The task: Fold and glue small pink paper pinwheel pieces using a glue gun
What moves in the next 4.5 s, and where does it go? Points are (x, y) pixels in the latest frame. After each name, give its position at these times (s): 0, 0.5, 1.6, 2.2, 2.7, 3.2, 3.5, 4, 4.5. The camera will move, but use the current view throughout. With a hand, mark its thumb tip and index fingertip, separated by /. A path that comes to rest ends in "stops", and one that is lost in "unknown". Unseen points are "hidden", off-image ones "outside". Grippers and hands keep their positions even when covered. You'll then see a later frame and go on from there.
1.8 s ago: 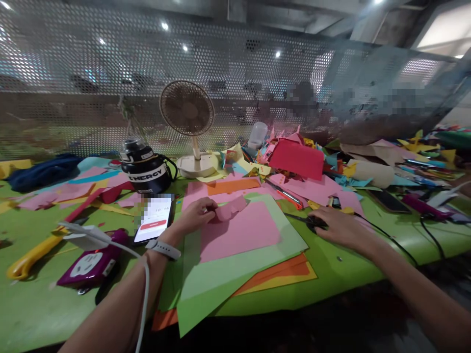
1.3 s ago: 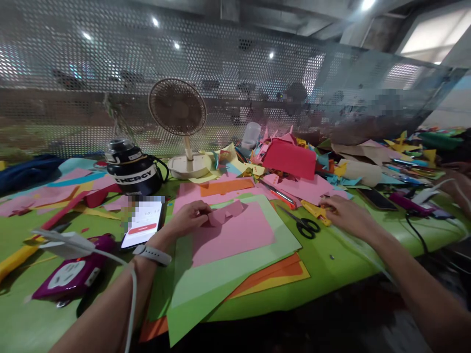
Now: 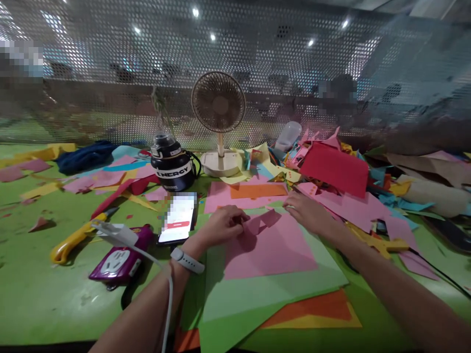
yellow hot glue gun: (374, 242) (370, 243) hidden (296, 215) (281, 229) stops
small folded pink paper piece: (261, 222) (258, 222) (258, 221) (254, 223) (253, 230) stops
left hand: (236, 228)/(249, 224) (241, 229)/(245, 231) (240, 228)/(243, 230) (237, 219)/(236, 224) (237, 221)/(237, 226) stops
right hand: (289, 207)/(284, 211) (392, 254)/(365, 236) unknown

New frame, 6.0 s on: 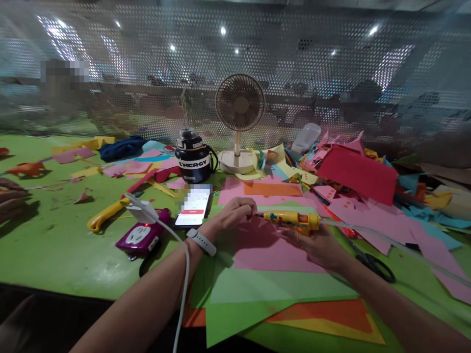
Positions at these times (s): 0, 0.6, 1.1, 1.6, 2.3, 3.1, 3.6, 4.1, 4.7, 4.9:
yellow hot glue gun: (293, 220) (293, 222) (340, 221) (428, 277) (386, 222) (354, 218) (376, 230) (375, 235) stops
right hand: (284, 231)/(276, 222) (282, 236)/(277, 227) (339, 228)/(329, 214) (436, 295)/(424, 276) (372, 233)/(368, 223) (348, 230)/(351, 219) (384, 241)/(370, 225) (367, 227)/(350, 212) (270, 196)/(274, 184) (266, 197)/(269, 188)

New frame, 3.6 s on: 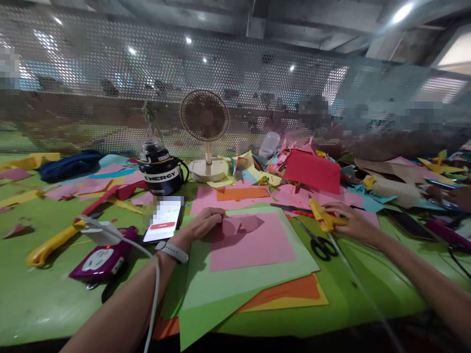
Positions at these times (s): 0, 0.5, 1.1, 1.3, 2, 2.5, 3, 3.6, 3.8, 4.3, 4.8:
left hand: (221, 220)/(218, 225) (220, 221)/(218, 225) (221, 220)/(220, 226) (221, 220)/(219, 225) (221, 216)/(220, 225) (222, 217)/(225, 224) (224, 217)/(225, 222) (224, 220)/(226, 229) (226, 215)/(233, 216) (237, 210)/(244, 208) (239, 215)/(244, 208)
right hand: (330, 224)/(321, 213) (317, 214)/(306, 204) (241, 199)/(245, 188) (238, 201)/(241, 192) (261, 193)/(250, 193) (247, 214)/(233, 209) (236, 228)/(228, 212) (241, 221)/(233, 211) (243, 219)/(237, 208) (249, 214)/(244, 203) (249, 213)/(244, 203)

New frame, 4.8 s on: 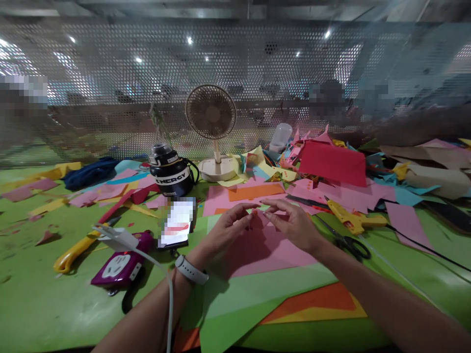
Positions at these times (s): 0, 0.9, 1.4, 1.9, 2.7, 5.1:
yellow hot glue gun: (348, 218) (348, 218) (348, 218) (348, 218) (348, 218) (283, 210)
small folded pink paper piece: (260, 218) (260, 222) (261, 219) (267, 225) (264, 214) (251, 206)
left hand: (255, 216)/(260, 208) (258, 216)/(259, 217) (255, 212)/(254, 206) (264, 222)/(260, 227) (260, 217)/(258, 222) (252, 209)/(255, 213)
right hand: (266, 214)/(259, 203) (263, 217)/(255, 205) (265, 213)/(260, 201) (263, 211)/(260, 199) (324, 178)/(316, 171) (273, 221)/(266, 219)

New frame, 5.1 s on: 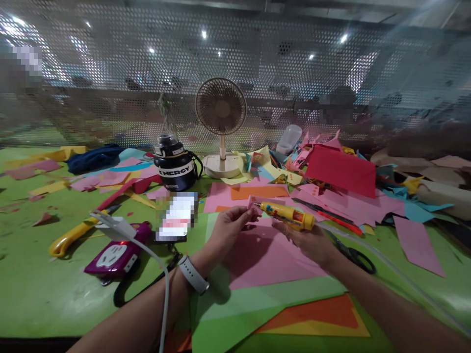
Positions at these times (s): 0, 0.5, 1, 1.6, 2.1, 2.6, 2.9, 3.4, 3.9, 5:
yellow hot glue gun: (288, 215) (289, 215) (289, 215) (289, 215) (290, 216) (327, 202) (351, 226) (352, 229) stops
small folded pink paper piece: (255, 207) (255, 207) (255, 206) (256, 206) (256, 206) (259, 203) (253, 198) (242, 194) (241, 189) (247, 198)
left hand: (255, 210)/(258, 215) (256, 211)/(259, 214) (257, 211)/(258, 213) (256, 212)/(258, 212) (256, 212)/(258, 212) (253, 209)/(253, 212) (249, 205)/(246, 206) (236, 196)/(232, 196) (230, 193)/(228, 195) (244, 203)/(244, 206)
right hand: (277, 225)/(269, 222) (276, 222)/(271, 216) (280, 225)/(270, 221) (277, 225)/(271, 227) (278, 225)/(273, 226) (306, 211)/(308, 205) (347, 238)/(342, 223) (366, 237)/(346, 221) (259, 198)/(262, 187) (277, 191)/(259, 187)

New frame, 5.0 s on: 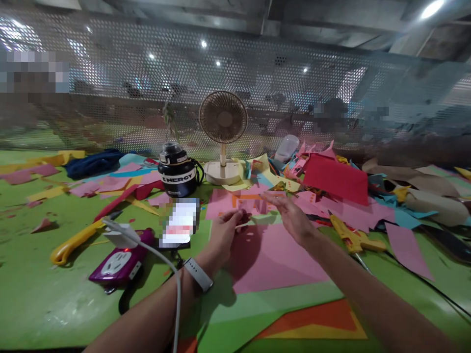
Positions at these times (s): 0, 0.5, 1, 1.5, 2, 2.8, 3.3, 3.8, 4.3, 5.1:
small folded pink paper piece: (249, 205) (250, 214) (252, 205) (253, 208) (256, 212) (263, 215) (265, 219) (266, 221) stops
left hand: (246, 210)/(245, 213) (253, 215)/(254, 219) (245, 209)/(244, 212) (246, 209)/(245, 213) (255, 217)/(254, 221) (262, 221)/(261, 225) (265, 227)/(254, 208) (263, 223)/(257, 214) stops
right hand: (276, 198)/(259, 194) (259, 218)/(249, 205) (269, 227)/(266, 230) (266, 229)/(260, 222) (271, 208)/(259, 200) (265, 213)/(258, 196) (271, 214)/(265, 201) stops

